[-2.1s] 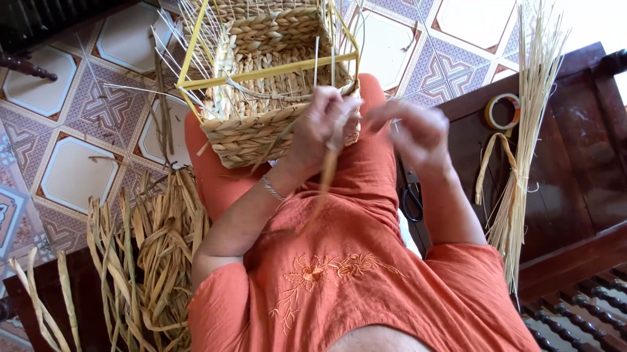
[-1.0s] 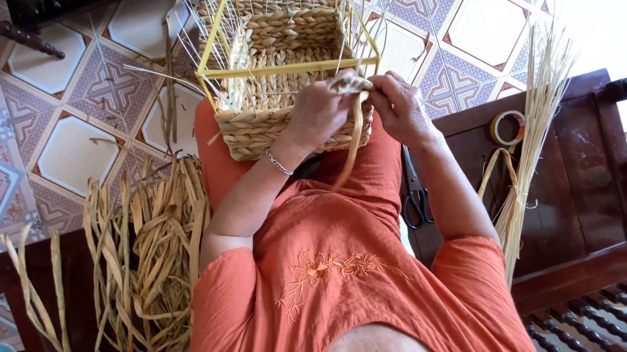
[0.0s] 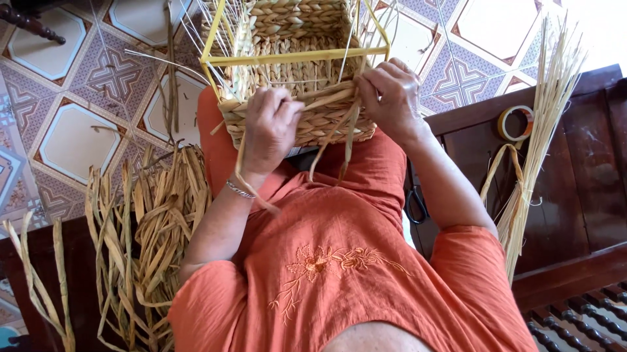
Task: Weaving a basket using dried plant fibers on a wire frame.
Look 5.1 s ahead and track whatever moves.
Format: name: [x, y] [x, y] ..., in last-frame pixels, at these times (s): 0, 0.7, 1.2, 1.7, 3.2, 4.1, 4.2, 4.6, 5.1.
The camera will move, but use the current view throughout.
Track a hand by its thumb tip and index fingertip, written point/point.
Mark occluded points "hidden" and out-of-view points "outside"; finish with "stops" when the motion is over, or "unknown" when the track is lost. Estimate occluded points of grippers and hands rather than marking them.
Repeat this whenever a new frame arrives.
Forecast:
left hand: [303, 106]/[297, 109] [313, 112]/[315, 111] [340, 119]/[345, 105] [340, 82]/[339, 76] [294, 114]/[295, 109] [312, 102]/[314, 100] [319, 116]/[317, 111] [279, 95]/[271, 90] [260, 108]/[239, 114]
right hand: [357, 77]/[362, 81] [359, 92]/[348, 77] [355, 82]/[356, 78] [360, 82]/[357, 78] [330, 106]/[325, 88] [329, 82]/[329, 79] [324, 84]/[325, 81] [318, 97]/[320, 87] [333, 90]/[327, 86]

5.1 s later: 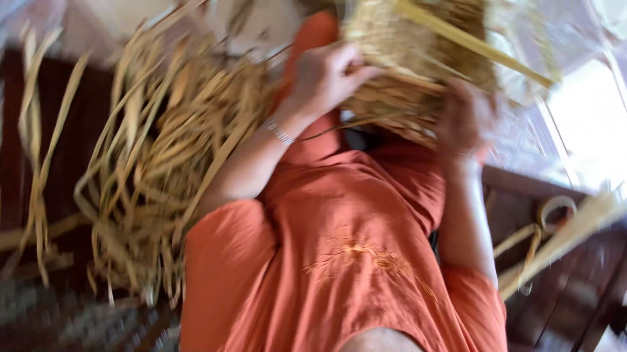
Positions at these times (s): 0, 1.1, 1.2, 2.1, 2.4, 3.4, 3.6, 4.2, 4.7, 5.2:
woven basket on yellow wire frame: [426, 64] [415, 65] [414, 60] [456, 58] [451, 61] [471, 51] [471, 51] [471, 48] [458, 51] [470, 43]
long dried fiber strand: hidden [208, 35] [212, 36] [337, 55] [335, 71] [343, 66] [345, 65] [344, 68] [343, 69] [352, 62]
left hand: [380, 72]/[355, 66] [208, 41]/[202, 36] [224, 34]/[215, 26] [442, 93]/[453, 88] [404, 123]/[413, 106] [445, 96]/[455, 86] [437, 97]/[459, 90] outside [452, 77]/[457, 83] [422, 12]/[420, 8]
right hand: [454, 94]/[453, 87] [464, 95]/[468, 90] [466, 91]/[470, 87] [469, 93]/[475, 92] [470, 81]/[472, 80] [459, 101]/[468, 100] [465, 103]/[474, 99] [449, 101]/[464, 96] [448, 106]/[460, 101] [469, 83]/[485, 83]

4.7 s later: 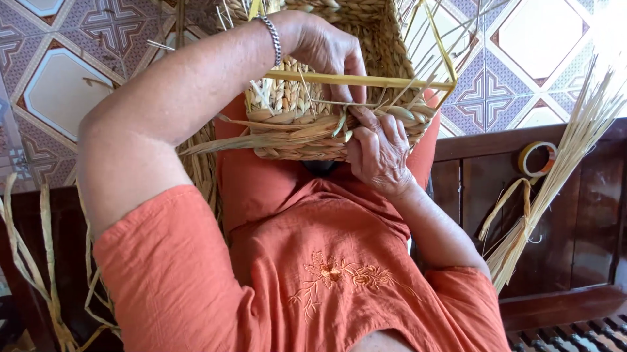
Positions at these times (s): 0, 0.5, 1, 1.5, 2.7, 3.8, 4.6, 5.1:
woven basket on yellow wire frame: [341, 83] [341, 80] [339, 81] [337, 83] [339, 80] [331, 77] [333, 69] [338, 72]
long dried fiber strand: [240, 143] [243, 137] [241, 140] [242, 146] [243, 148] [240, 159] [242, 150] [250, 159]
left hand: [346, 106]/[358, 104] [316, 36]/[314, 32] [339, 106]/[352, 99] [343, 105]/[339, 104] [339, 95]/[350, 96] unknown
right hand: [353, 134]/[357, 131] [358, 112]/[368, 111] [348, 125]/[347, 105] [358, 128]/[364, 113] [374, 123]/[381, 116] [335, 105]/[326, 77] [379, 95]/[366, 81] [344, 93]/[341, 85]

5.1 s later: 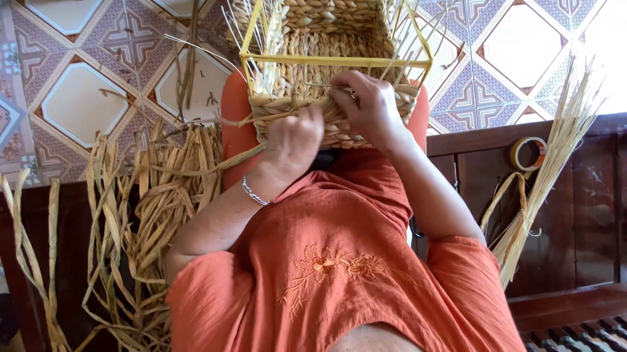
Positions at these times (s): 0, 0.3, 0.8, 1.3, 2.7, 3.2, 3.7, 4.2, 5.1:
woven basket on yellow wire frame: [333, 68] [322, 72] [331, 71] [333, 70] [336, 68] [337, 67] [344, 65] [347, 63] [319, 88]
long dried fiber strand: [250, 154] [226, 167] [214, 169] [185, 122] [196, 133] [221, 119] [226, 116] [239, 132] [252, 135]
left hand: [311, 120]/[313, 110] [288, 111]/[290, 112] [268, 123]/[262, 120] [291, 103]/[293, 98] [270, 101]/[262, 100] [300, 109]/[298, 104] [303, 92]/[303, 86] [317, 112]/[321, 104] [190, 118]/[193, 117]
right hand: [339, 87]/[336, 80] [328, 85]/[332, 83] [336, 84]/[333, 81] [323, 99]/[323, 92] [328, 83]/[329, 90] [325, 86]/[313, 79] [326, 87]/[327, 82] [321, 83]/[319, 76] [330, 91]/[328, 91]

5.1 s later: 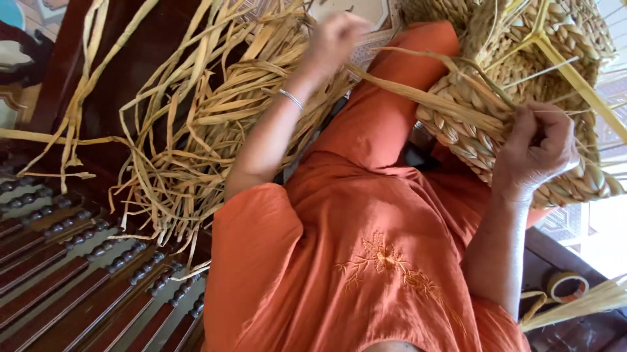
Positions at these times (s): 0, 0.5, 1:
woven basket on yellow wire frame: [519, 103] [525, 99] [546, 110]
left hand: [359, 28]/[359, 28] [286, 9]/[287, 22] unknown

